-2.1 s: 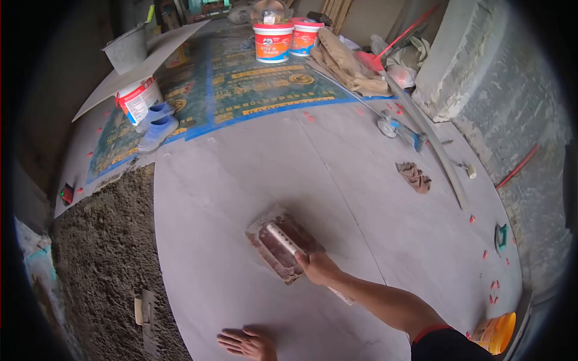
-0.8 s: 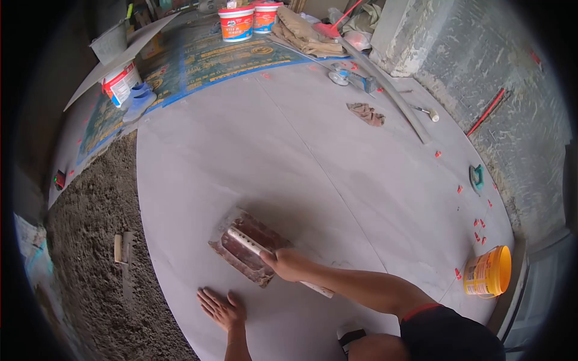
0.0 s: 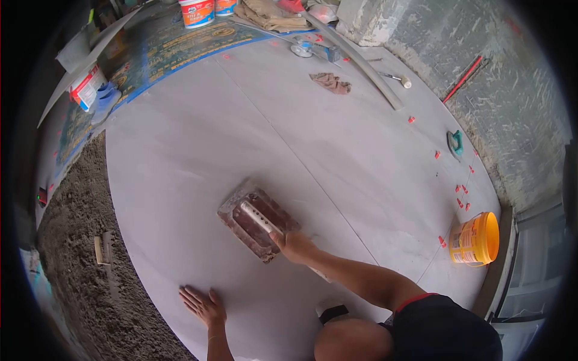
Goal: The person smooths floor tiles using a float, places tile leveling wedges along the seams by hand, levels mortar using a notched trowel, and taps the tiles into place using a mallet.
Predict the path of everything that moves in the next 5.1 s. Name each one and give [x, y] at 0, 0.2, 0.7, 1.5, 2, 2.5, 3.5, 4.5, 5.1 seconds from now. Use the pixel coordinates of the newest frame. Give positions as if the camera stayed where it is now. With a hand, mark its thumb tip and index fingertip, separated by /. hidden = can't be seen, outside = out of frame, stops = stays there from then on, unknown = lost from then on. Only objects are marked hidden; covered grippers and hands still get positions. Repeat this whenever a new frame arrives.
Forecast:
red tile beating float with white handle: [258, 219] [235, 249] [299, 237] [265, 232] [256, 234] [254, 262] [241, 264] [297, 218] [278, 264]
left hand: [209, 290]/[184, 288] [207, 295]/[183, 286] [209, 301]/[185, 290] [211, 306]/[185, 293] [211, 306]/[185, 292] unknown
right hand: [272, 232]/[289, 251] [257, 260]/[276, 275] [325, 250]/[336, 265] [340, 254]/[340, 267] [317, 258]/[325, 269] [287, 268]/[298, 269] [310, 222]/[316, 212] [320, 232]/[336, 247] [305, 278]/[315, 280]

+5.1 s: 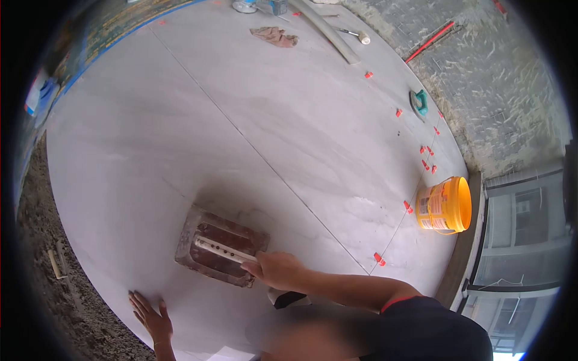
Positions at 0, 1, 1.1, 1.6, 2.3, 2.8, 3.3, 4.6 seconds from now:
red tile beating float with white handle: [221, 246] [219, 246] [219, 246] [219, 246] [185, 266] [180, 229] [194, 295] [207, 265]
right hand: [244, 266]/[258, 265] [364, 232]/[371, 218] [364, 223]/[369, 213] [258, 271]/[266, 272] [203, 287]/[214, 276] [179, 269]/[203, 267] [185, 331]/[194, 317] [205, 297]/[218, 285]

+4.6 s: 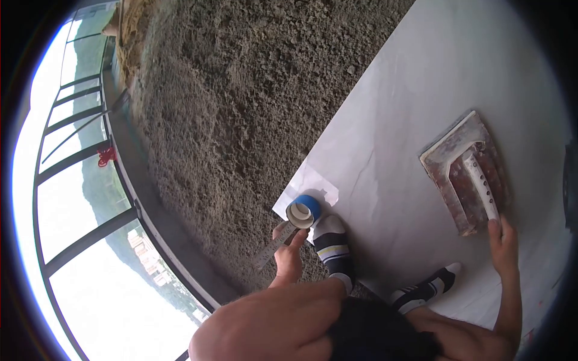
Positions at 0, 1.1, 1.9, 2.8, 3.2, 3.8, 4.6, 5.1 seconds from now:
red tile beating float with white handle: [467, 174] [427, 189] hidden hidden [537, 115] [498, 110] [388, 126] [356, 170]
left hand: [301, 232]/[289, 223] [339, 255]/[322, 246] unknown
right hand: [492, 219]/[492, 226] [472, 244]/[487, 235] unknown

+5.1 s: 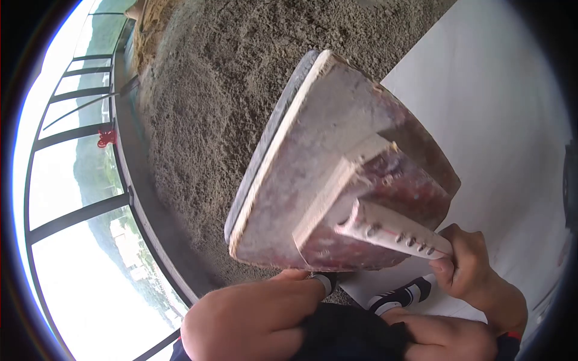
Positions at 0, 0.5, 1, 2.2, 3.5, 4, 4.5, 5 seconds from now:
red tile beating float with white handle: [348, 180] [415, 198] [346, 194] [374, 197] [387, 244] [419, 221] [405, 208] [402, 209]
left hand: [319, 253]/[310, 245] [321, 252]/[307, 244] [305, 273]/[302, 257] [322, 252]/[307, 242] [345, 261]/[335, 251] [321, 252]/[307, 242] [326, 248]/[312, 239] [319, 252]/[308, 243]
right hand: [425, 251]/[440, 244] [438, 228]/[449, 236] [399, 236]/[418, 230] [399, 227]/[419, 230] [439, 280]/[451, 279] [437, 246]/[451, 250] [426, 231]/[443, 234] [419, 240]/[437, 247]

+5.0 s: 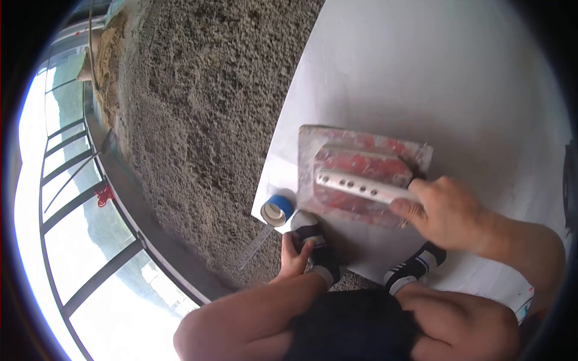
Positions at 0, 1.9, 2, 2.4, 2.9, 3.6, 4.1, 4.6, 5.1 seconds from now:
red tile beating float with white handle: [363, 177] hidden [549, 132] [518, 123] [514, 28] [351, 123] [302, 163] [368, 141] [355, 147]

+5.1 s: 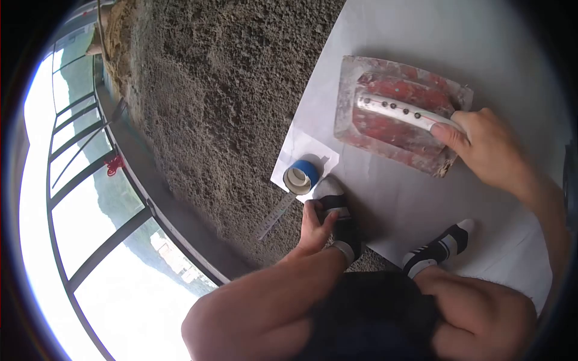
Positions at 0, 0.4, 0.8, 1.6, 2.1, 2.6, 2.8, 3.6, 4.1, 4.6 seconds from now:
red tile beating float with white handle: [402, 114] [407, 123] [430, 121] [345, 135] [310, 151] [418, 123] [430, 121] [556, 135] [532, 164] [532, 164]
blue tape roll with steel ruler attached: [300, 178] [300, 178] [300, 178] [300, 178] [300, 178] [300, 178] [300, 177] [431, 99] stops
left hand: [335, 212]/[320, 205] [335, 214]/[321, 207] [349, 210]/[332, 200] [336, 216]/[320, 208] [334, 217]/[321, 206] [315, 207]/[307, 205] [301, 187]/[291, 187] [340, 54]/[352, 34] [470, 39]/[476, 10] [475, 46]/[486, 20]
right hand: [437, 134]/[464, 136] [436, 154]/[464, 154] [468, 161]/[486, 155] [448, 182]/[475, 174] [415, 213]/[449, 194] [453, 152]/[473, 160] [465, 159]/[478, 172] [562, 210]/[540, 217] [501, 256]/[493, 253] [451, 284]/[445, 297]

